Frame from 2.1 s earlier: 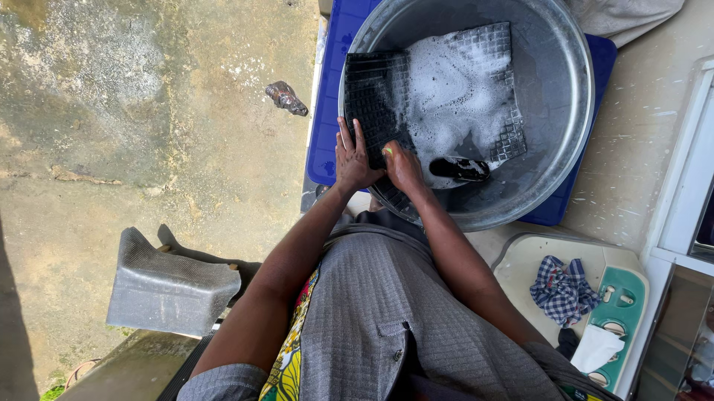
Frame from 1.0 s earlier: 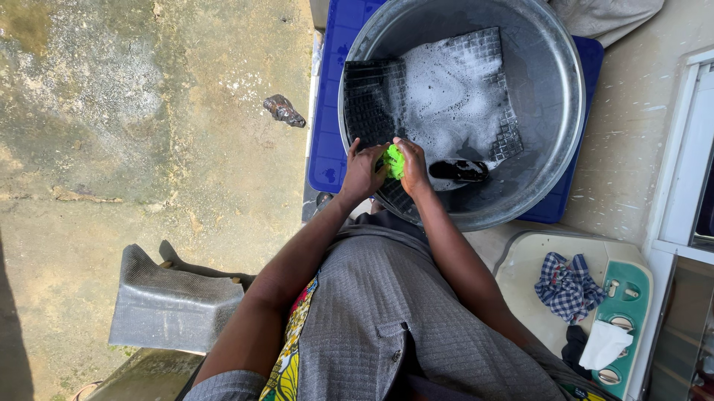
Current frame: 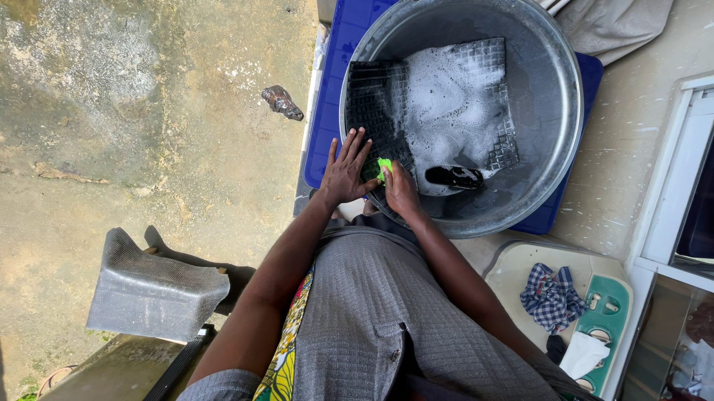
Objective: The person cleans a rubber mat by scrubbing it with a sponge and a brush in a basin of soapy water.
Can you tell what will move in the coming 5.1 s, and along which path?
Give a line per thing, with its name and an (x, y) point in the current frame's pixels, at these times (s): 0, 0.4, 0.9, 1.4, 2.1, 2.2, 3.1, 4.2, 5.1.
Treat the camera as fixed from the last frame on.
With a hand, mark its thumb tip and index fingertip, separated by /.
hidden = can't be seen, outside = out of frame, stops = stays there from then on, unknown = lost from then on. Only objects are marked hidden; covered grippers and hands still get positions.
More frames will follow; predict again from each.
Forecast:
green sponge: (384, 167) (385, 169) (385, 168) (375, 176) (393, 170) (392, 171) (386, 149) (386, 148) (394, 178)
left hand: (382, 182)/(368, 139) (385, 194)/(368, 136) (387, 200)/(370, 136) (386, 205)/(374, 138) stops
right hand: (384, 168)/(389, 169) (385, 151)/(391, 163) (384, 158)/(390, 169) (374, 164)/(382, 171) (395, 151)/(400, 158) (391, 152)/(398, 155) (387, 137)/(394, 148) (386, 138)/(392, 146) (391, 176)/(399, 177)

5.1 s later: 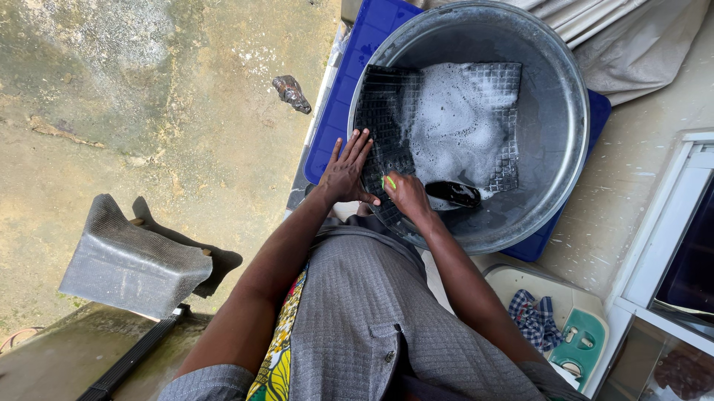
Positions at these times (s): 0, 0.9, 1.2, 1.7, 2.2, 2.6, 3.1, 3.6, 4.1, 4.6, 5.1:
green sponge: (387, 183) (375, 157) (385, 182) (369, 135) (373, 159) (387, 189) (447, 156) (444, 151) (388, 155) (391, 147) (393, 175)
left hand: (377, 212)/(368, 139) (365, 166)/(360, 130) (366, 167)/(361, 132) (367, 166)/(359, 131) (368, 163)/(360, 129) (370, 162)/(362, 127) (363, 161)/(372, 137) (381, 185)/(367, 145) stops
right hand: (384, 180)/(391, 182) (372, 149)/(375, 155) (378, 179)/(386, 184) (368, 122)/(374, 124) (367, 154)/(374, 157) (381, 185)/(385, 184) (441, 156)/(454, 146) (438, 152)/(449, 140) (385, 149)/(389, 153) (388, 143)/(395, 147) (389, 172)/(394, 177)

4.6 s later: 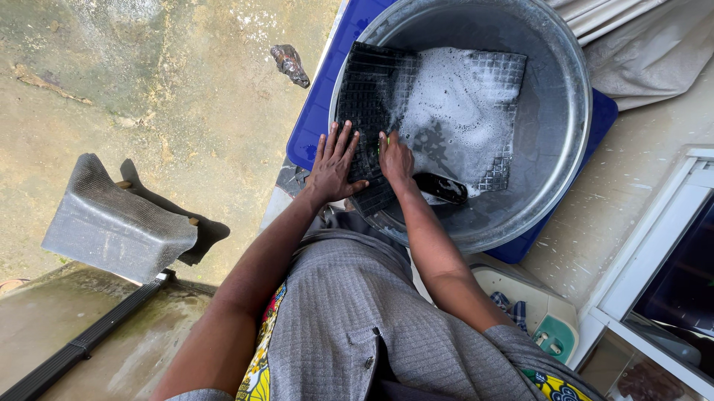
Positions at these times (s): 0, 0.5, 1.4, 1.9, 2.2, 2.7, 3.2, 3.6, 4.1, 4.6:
green sponge: (385, 140) (385, 171) (368, 147) (372, 173) (381, 178) (388, 167) (380, 179) (417, 159) (382, 166) (406, 159)
right hand: (382, 136)/(390, 141) (380, 168)/(386, 173) (371, 129)/(376, 139) (370, 166)/(375, 170) (386, 165)/(390, 177) (393, 157)/(395, 170) (383, 165)/(388, 178) (415, 151)/(424, 153) (383, 159)/(385, 167) (408, 151)/(410, 156)

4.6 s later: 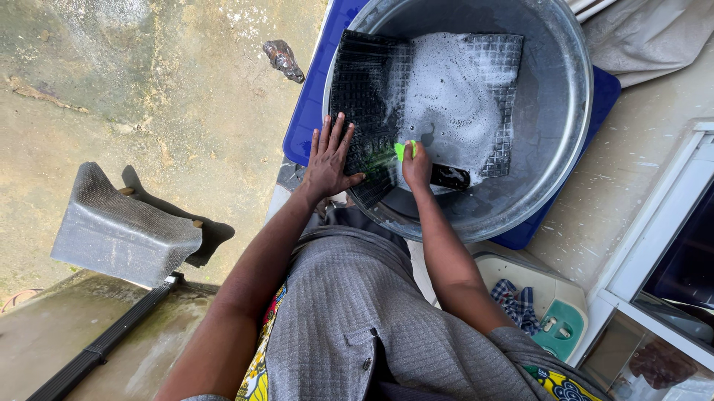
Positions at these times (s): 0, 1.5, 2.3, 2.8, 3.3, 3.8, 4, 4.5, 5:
green sponge: (404, 150) (403, 132) (373, 140) (394, 138) (423, 122) (393, 92) (389, 101) (393, 138) (394, 109)
right hand: (406, 142)/(408, 147) (404, 127)/(412, 124) (374, 141)/(378, 135) (397, 140)/(403, 131) (417, 126)/(426, 120) (395, 81)/(399, 89) (388, 104)/(392, 108) (393, 136)/(400, 141) (393, 107)/(398, 109)

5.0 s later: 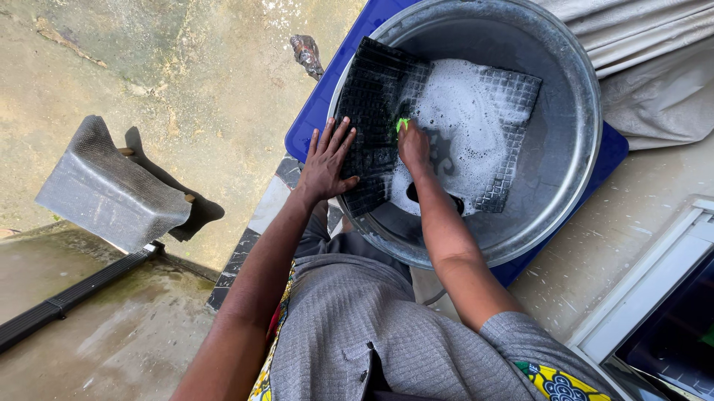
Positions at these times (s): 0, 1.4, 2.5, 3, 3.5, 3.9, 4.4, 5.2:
green sponge: (403, 125) (394, 78) (421, 138) (434, 126) (388, 77) (395, 70) (387, 75) (380, 103)
black grid-patterned rubber mat: (431, 133) (422, 118) (426, 111) (421, 112) (415, 102) (414, 107) stops
left hand: (356, 183)/(354, 129) (349, 128)/(342, 71) (347, 110)/(349, 75) (339, 104)/(341, 78) (332, 114)/(337, 71) (352, 115)/(336, 52) (353, 114)/(330, 53) (352, 110)/(331, 55)
right hand: (401, 123)/(407, 126) (405, 66)/(409, 69) (423, 123)/(419, 133) (437, 118)/(444, 120) (390, 69)/(387, 79) (388, 77)/(405, 57) (391, 69)/(397, 63) (382, 99)/(382, 91)

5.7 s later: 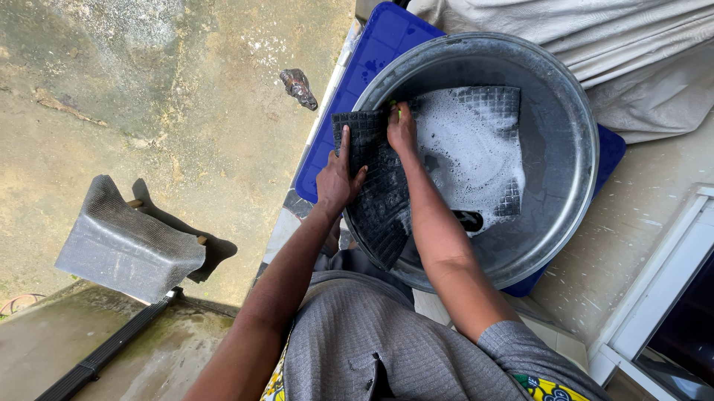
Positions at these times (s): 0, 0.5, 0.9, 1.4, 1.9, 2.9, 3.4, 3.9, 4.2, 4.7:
green sponge: (395, 110) (384, 133) (395, 114) (378, 124) (398, 130) (400, 120) (377, 134) (366, 137) (373, 148) (393, 198)
right hand: (393, 103)/(394, 103) (386, 127)/(383, 131) (396, 112)/(395, 110) (379, 119)/(379, 118) (402, 123)/(402, 122) (405, 122)/(404, 120) (380, 132)/(377, 127) (365, 134)/(368, 137) (375, 140)/(376, 146) (394, 191)/(400, 192)

